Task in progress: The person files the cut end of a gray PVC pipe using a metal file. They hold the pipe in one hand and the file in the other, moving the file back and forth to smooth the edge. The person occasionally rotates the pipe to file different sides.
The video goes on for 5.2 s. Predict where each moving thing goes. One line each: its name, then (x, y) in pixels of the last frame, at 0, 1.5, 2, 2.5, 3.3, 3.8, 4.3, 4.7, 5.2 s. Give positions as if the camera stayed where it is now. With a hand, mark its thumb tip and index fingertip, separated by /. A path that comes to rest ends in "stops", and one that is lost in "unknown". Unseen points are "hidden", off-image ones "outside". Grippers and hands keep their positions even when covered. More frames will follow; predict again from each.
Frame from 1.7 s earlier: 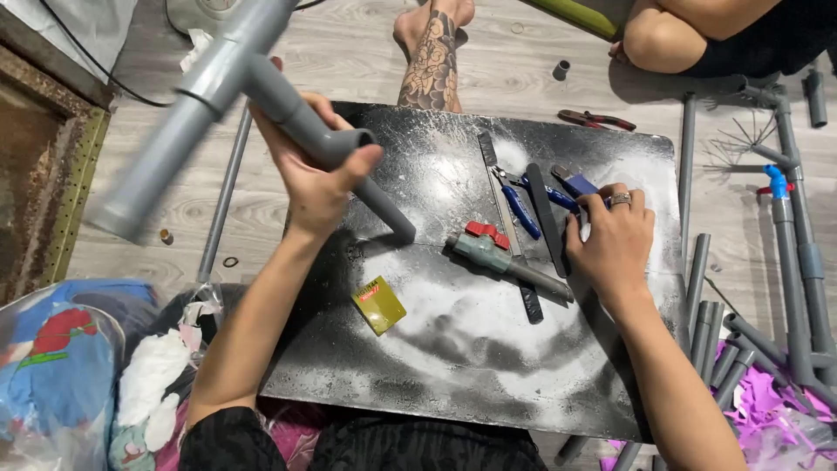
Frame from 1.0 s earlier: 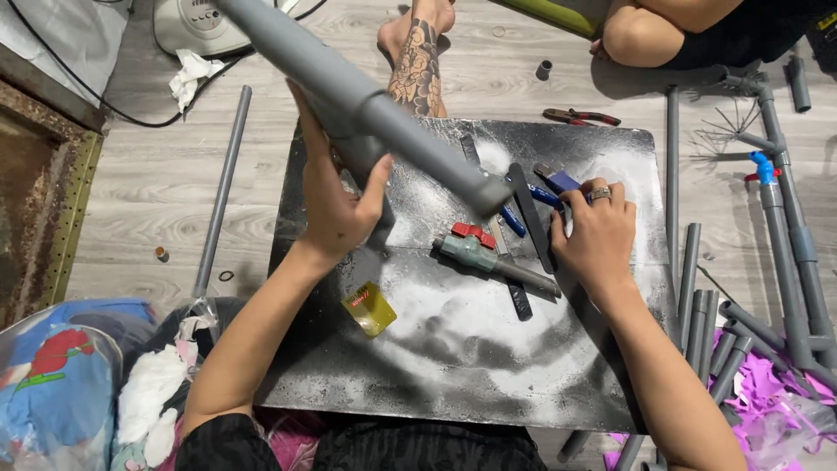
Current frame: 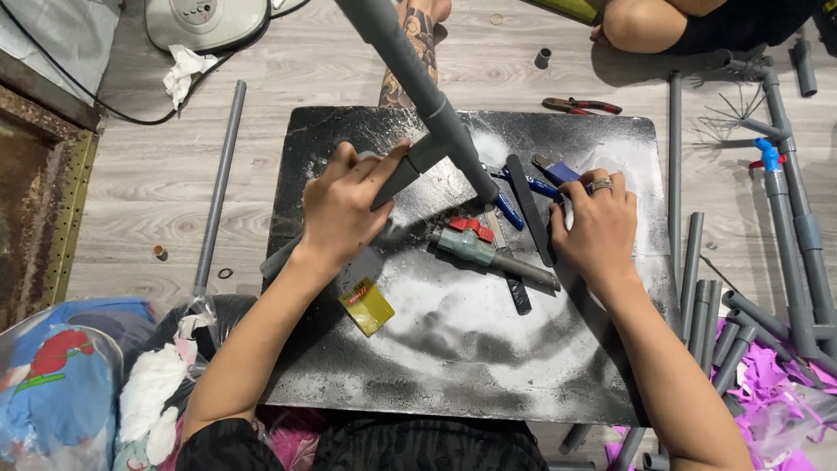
gray PVC pipe assembly with blue tap: (438, 131) (487, 188) (548, 159) (576, 134) (561, 154) (242, 58) (190, 144) (229, 180) (242, 170)
left hand: (388, 196)/(404, 155) (429, 215)/(448, 183) (409, 198)/(396, 154) (389, 182)/(367, 160) (415, 204)/(400, 167) (213, 161)/(183, 173) (206, 213)/(203, 232) (232, 231)/(228, 248) (253, 224)/(229, 229)
right hand: (556, 207)/(565, 192) (514, 253)/(513, 237) (547, 237)/(546, 219) (561, 222)/(563, 211) (547, 236)/(550, 221) (563, 214)/(558, 179) (554, 215)/(548, 183) (546, 212)/(542, 198) (540, 220)/(547, 205)

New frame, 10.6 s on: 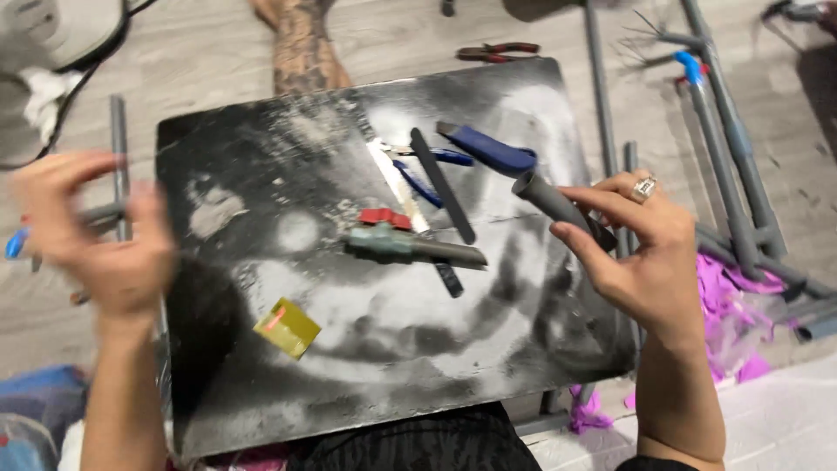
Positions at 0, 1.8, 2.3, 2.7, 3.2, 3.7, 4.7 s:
short gray PVC pipe: hidden hidden hidden (630, 185) (354, 297) (257, 239) (227, 237)
long flat metal file with black ends: (408, 207) (408, 207) (408, 207) (408, 207) (408, 207) (408, 207) (349, 202)
PVC valve with red handle and pipe stub: (396, 243) (396, 243) (396, 243) (396, 243) (396, 243) (342, 272) (280, 322)
right hand: (556, 234)/(561, 197) (639, 194)/(633, 188) (666, 186)/(675, 177) (627, 207)/(671, 179) (347, 334)/(338, 273) (374, 260)/(382, 251) (379, 258)/(404, 236)

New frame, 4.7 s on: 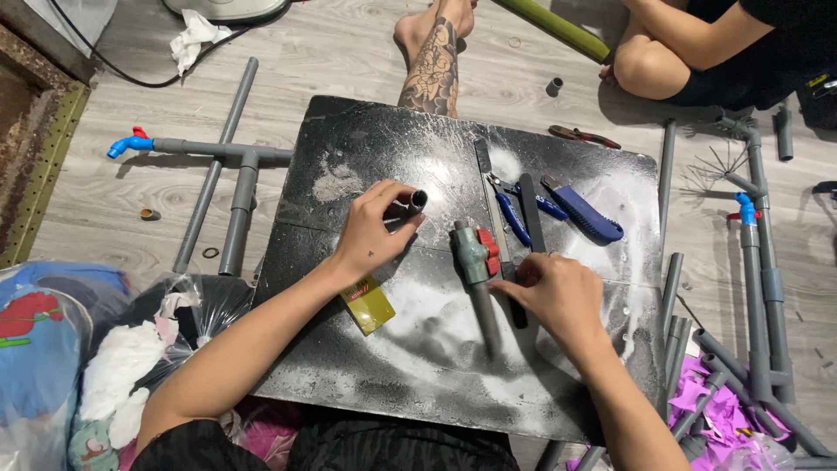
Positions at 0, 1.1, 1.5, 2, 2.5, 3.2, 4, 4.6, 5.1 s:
short gray PVC pipe: (407, 204) (420, 222) (425, 219) (423, 219) (417, 212) stops
long flat metal file with black ends: (500, 233) (461, 196) (440, 213) (438, 212) (454, 203) (457, 200) (454, 205) (448, 207) (447, 211)
left hand: (421, 217)/(421, 199) (441, 237)/(431, 216) (441, 237)/(429, 213) (439, 235)/(427, 215) (424, 223)/(427, 200) stops
right hand: (498, 284)/(522, 280) (503, 277)/(500, 258) (491, 284)/(489, 272) (490, 287)/(490, 271) (491, 283)/(484, 279) stops

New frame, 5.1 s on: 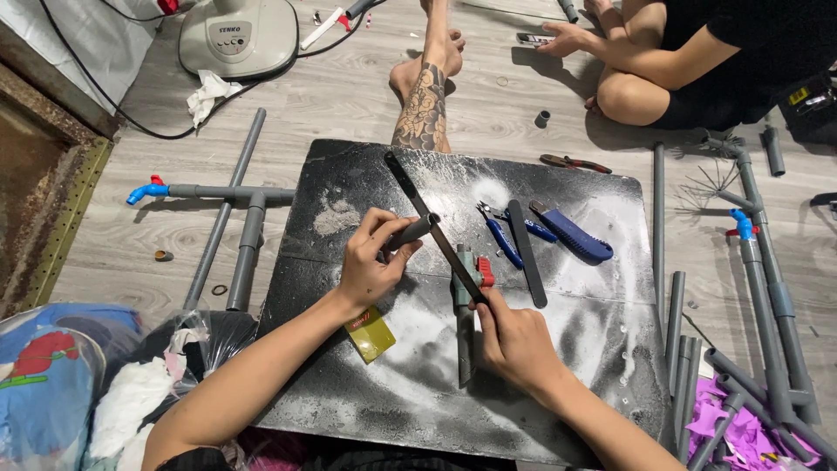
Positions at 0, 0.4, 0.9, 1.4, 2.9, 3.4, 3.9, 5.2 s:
short gray PVC pipe: (412, 232) (410, 231) (410, 232) (401, 238) (411, 258) (421, 264) (416, 264) (379, 225)
long flat metal file with black ends: (438, 233) (435, 234) (432, 235) stops
left hand: (416, 241)/(417, 220) (416, 240)/(414, 218) (421, 239)/(414, 224) (411, 236)/(414, 243) (433, 262)/(427, 264) (442, 266)/(435, 268) (436, 266)/(430, 263) (393, 219)/(395, 230)
right hand: (484, 307)/(477, 298) (482, 307)/(477, 298) (474, 308)/(476, 303) (472, 307)/(473, 312) (473, 305)/(473, 326) (476, 302)/(474, 324) stops

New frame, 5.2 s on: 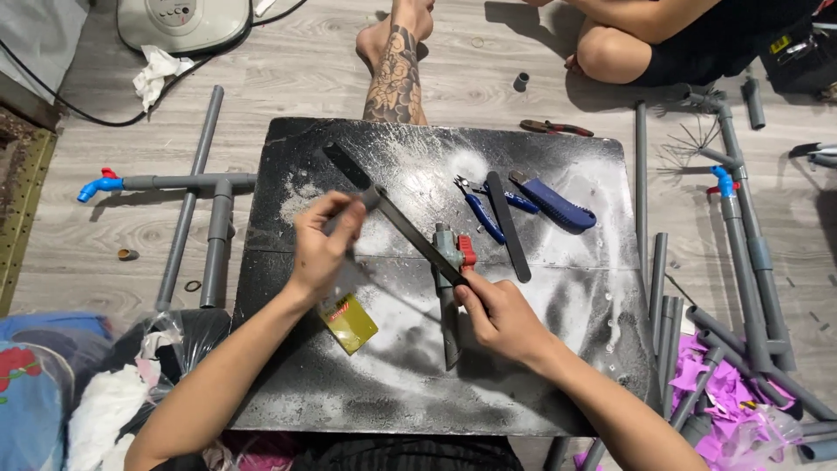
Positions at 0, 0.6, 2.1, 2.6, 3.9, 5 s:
short gray PVC pipe: (351, 212) (375, 226) (379, 235) (371, 229) (356, 215) (354, 214)
left hand: (365, 205)/(368, 217) (391, 220)/(391, 221) (400, 239)/(394, 234) (397, 232)/(394, 225) (382, 219)/(382, 216) (366, 218)/(368, 213)

